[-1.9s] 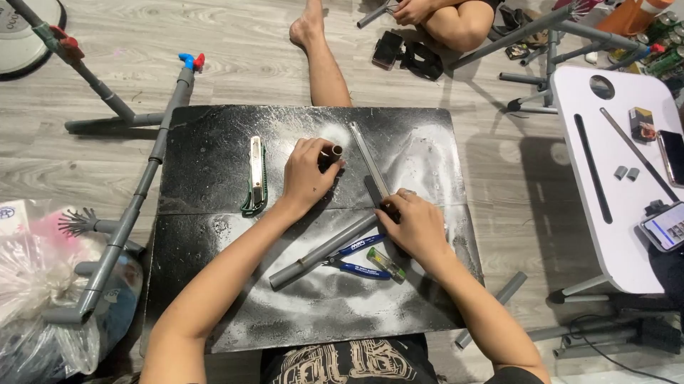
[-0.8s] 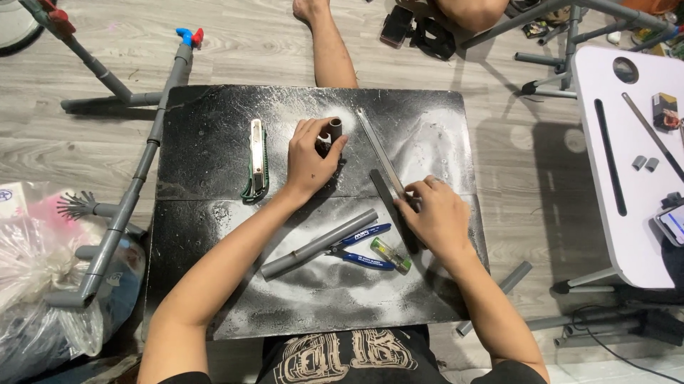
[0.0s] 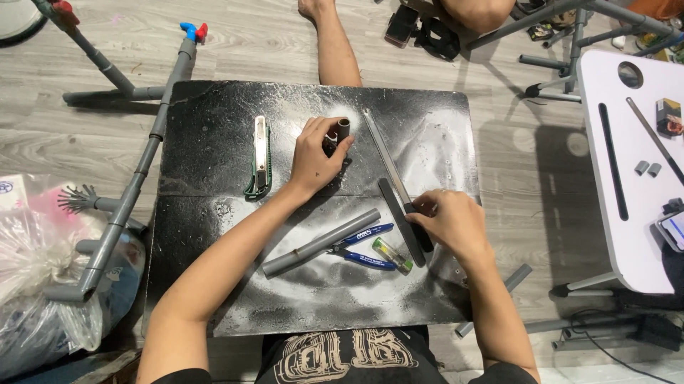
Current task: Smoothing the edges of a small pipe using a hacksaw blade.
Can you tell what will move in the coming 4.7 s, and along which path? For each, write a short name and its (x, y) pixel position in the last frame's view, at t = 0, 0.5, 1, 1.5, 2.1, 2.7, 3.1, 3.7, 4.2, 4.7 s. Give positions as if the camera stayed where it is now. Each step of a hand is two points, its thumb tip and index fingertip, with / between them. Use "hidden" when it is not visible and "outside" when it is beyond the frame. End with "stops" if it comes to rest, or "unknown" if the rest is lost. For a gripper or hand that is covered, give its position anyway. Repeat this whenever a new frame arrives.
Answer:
short gray pipe piece: (343, 128) (348, 127) (351, 129) (352, 136) (355, 143) (368, 153) (374, 158) (378, 162) (381, 164) (369, 149)
hacksaw blade: (388, 160) (402, 146) (369, 132) (366, 135) (366, 138) (372, 132) (375, 124) (377, 118) (382, 110) (374, 120)
left hand: (352, 134)/(347, 120) (360, 136)/(350, 117) (361, 141)/(358, 123) (351, 131)/(357, 120) (358, 135)/(360, 127) (370, 147)/(373, 139) (378, 156)/(379, 144) (380, 162)/(380, 151) (382, 166)/(382, 156) (373, 150)/(375, 138)
right hand: (415, 219)/(417, 207) (425, 192)/(429, 186) (399, 190)/(394, 193) (397, 193)/(395, 195) (390, 198)/(390, 203) (392, 196)/(390, 199) (394, 190)/(390, 195) (392, 185)/(387, 191) (390, 179)/(384, 185) (389, 186)/(383, 194)

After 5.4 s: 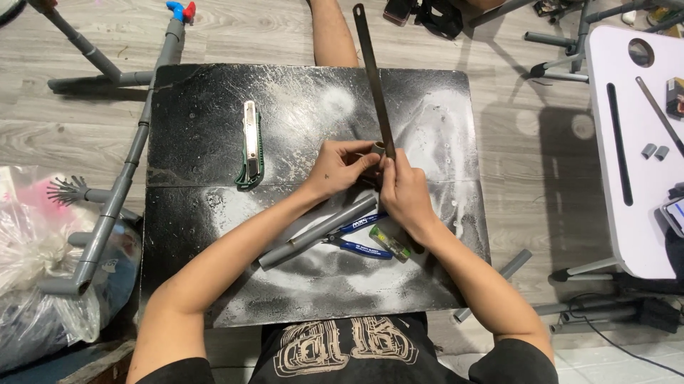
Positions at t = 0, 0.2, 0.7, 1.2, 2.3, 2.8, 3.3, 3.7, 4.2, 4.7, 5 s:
short gray pipe piece: (378, 151) (366, 141) (359, 132) (359, 133) (368, 143) (355, 130) (354, 132) (355, 132) (356, 136) (370, 146) (353, 134)
hacksaw blade: (375, 86) (370, 101) (364, 113) (366, 115) (368, 103) (367, 112) (362, 119) (361, 119) (364, 121) (369, 98) (382, 96)
left hand: (379, 155)/(381, 140) (371, 136)/(374, 124) (363, 132)/(366, 122) (362, 130)/(365, 122) (371, 143)/(369, 128) (357, 126)/(362, 114) (359, 127)/(361, 111) (359, 126)/(361, 112) (359, 133)/(360, 120) (374, 148)/(375, 131) (354, 125)/(359, 113)
right hand: (386, 161)/(379, 167) (385, 171)/(378, 178) (382, 178)/(377, 186) (383, 181)/(380, 186) (387, 170)/(382, 180) (386, 176)/(380, 185) (383, 180)/(384, 190) (383, 179)/(385, 191) (384, 182)/(385, 193) (380, 162)/(376, 176) (393, 165)/(388, 178)

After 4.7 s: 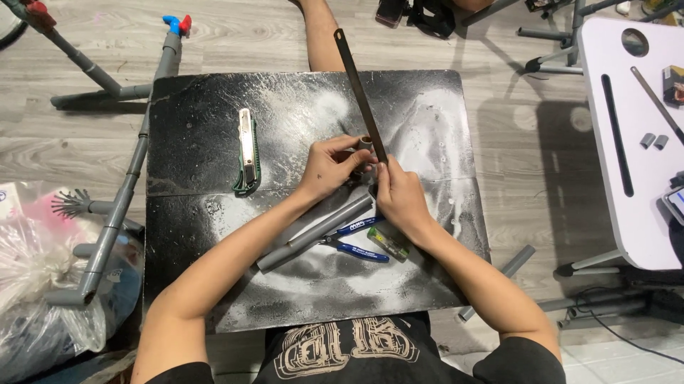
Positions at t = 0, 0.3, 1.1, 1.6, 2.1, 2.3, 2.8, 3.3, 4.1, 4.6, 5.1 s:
short gray pipe piece: (366, 147) (348, 136) (349, 133) (365, 149) (350, 133) (350, 134) (350, 134) (349, 134) (375, 152) (352, 132) (352, 132)
hacksaw blade: (362, 100) (375, 98) (354, 117) (359, 105) (362, 107) (355, 119) (357, 119) (355, 121) (373, 86) (365, 110) (358, 116)
left hand: (369, 149)/(369, 132) (348, 127)/(353, 115) (353, 129)/(355, 117) (370, 150)/(370, 136) (351, 129)/(356, 116) (352, 131)/(356, 118) (352, 129)/(356, 116) (350, 128)/(354, 115) (377, 156)/(378, 138) (355, 129)/(361, 116) (357, 132)/(360, 118)
right hand: (375, 163)/(372, 177) (388, 165)/(384, 179) (378, 177)/(381, 187) (377, 166)/(376, 175) (382, 171)/(383, 184) (377, 179)/(381, 189) (378, 179)/(380, 189) (379, 181)/(381, 190) (388, 158)/(383, 170) (384, 171)/(382, 181) (382, 175)/(384, 186)

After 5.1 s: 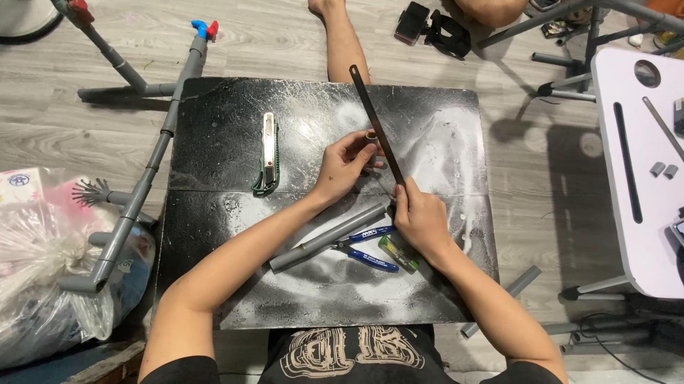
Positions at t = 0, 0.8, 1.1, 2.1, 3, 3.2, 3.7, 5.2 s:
short gray pipe piece: (371, 143) (370, 142) (382, 153) (367, 143) (395, 167) (396, 170) (369, 141) (366, 142)
hacksaw blade: (378, 128) (377, 131) (382, 123) (375, 132) (390, 109) (391, 114) (390, 121) (376, 134)
left hand: (376, 143)/(380, 130) (373, 141)/(378, 129) (385, 157)/(385, 141) (370, 139)/(375, 127) (398, 173)/(399, 155) (396, 175)/(395, 157) (372, 141)/(377, 124) (367, 138)/(374, 125)
right hand: (398, 186)/(398, 197) (396, 190)/(397, 199) (397, 181)/(398, 195) (397, 189)/(400, 199) (404, 174)/(404, 188) (403, 179)/(401, 190) (407, 183)/(403, 194) (396, 191)/(398, 200)

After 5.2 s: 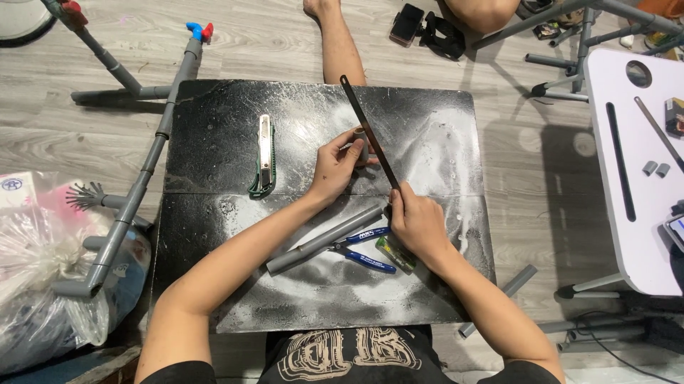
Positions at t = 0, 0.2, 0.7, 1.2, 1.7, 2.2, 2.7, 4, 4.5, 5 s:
short gray pipe piece: (361, 144) (361, 144) (361, 142) (361, 143) (360, 143) (371, 152) (375, 154) (356, 138) stops
hacksaw blade: (371, 135) (371, 135) (371, 134) (370, 135) (369, 137) (375, 131) (414, 108) (368, 136) stops
left hand: (362, 139)/(369, 127) (363, 140)/(369, 127) (364, 136)/(371, 124) (363, 137)/(370, 125) (363, 136)/(369, 123) (379, 154)/(384, 140) (376, 151)/(384, 133) (356, 137)/(363, 120) stops
right hand: (392, 192)/(394, 201) (392, 192)/(394, 202) (393, 191)/(394, 200) (393, 192)/(394, 201) (392, 192)/(393, 202) (393, 188)/(394, 200) (420, 172)/(410, 186) (395, 190)/(398, 199) stops

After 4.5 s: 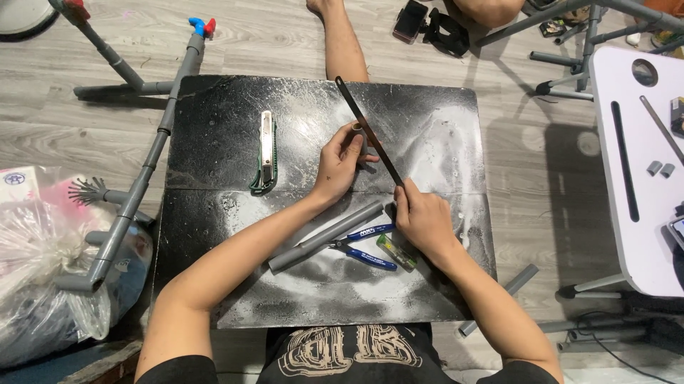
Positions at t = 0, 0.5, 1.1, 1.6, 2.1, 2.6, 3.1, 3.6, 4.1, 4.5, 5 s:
short gray pipe piece: (358, 135) (360, 135) (360, 135) (360, 135) (360, 136) (362, 137) (370, 143) (394, 168) (361, 134) stops
hacksaw blade: (371, 134) (372, 134) (372, 134) (372, 134) (372, 134) (372, 135) (378, 130) (391, 109) (375, 116) (369, 127) (373, 129)
left hand: (358, 134)/(366, 118) (359, 134)/(366, 119) (358, 135)/(365, 120) (358, 135)/(366, 121) (359, 135)/(367, 121) (361, 136)/(368, 123) (371, 143)/(376, 130) (396, 173)/(400, 156) (362, 134)/(369, 119) (362, 133)/(368, 119) (368, 134)/(374, 121)
right hand: (398, 189)/(401, 198) (399, 190)/(401, 198) (397, 190)/(398, 199) (398, 190)/(399, 199) (398, 190)/(399, 201) (397, 191)/(399, 200) (395, 187)/(396, 199) (400, 172)/(396, 186) (397, 179)/(397, 191) (394, 184)/(392, 195) (394, 187)/(396, 199)

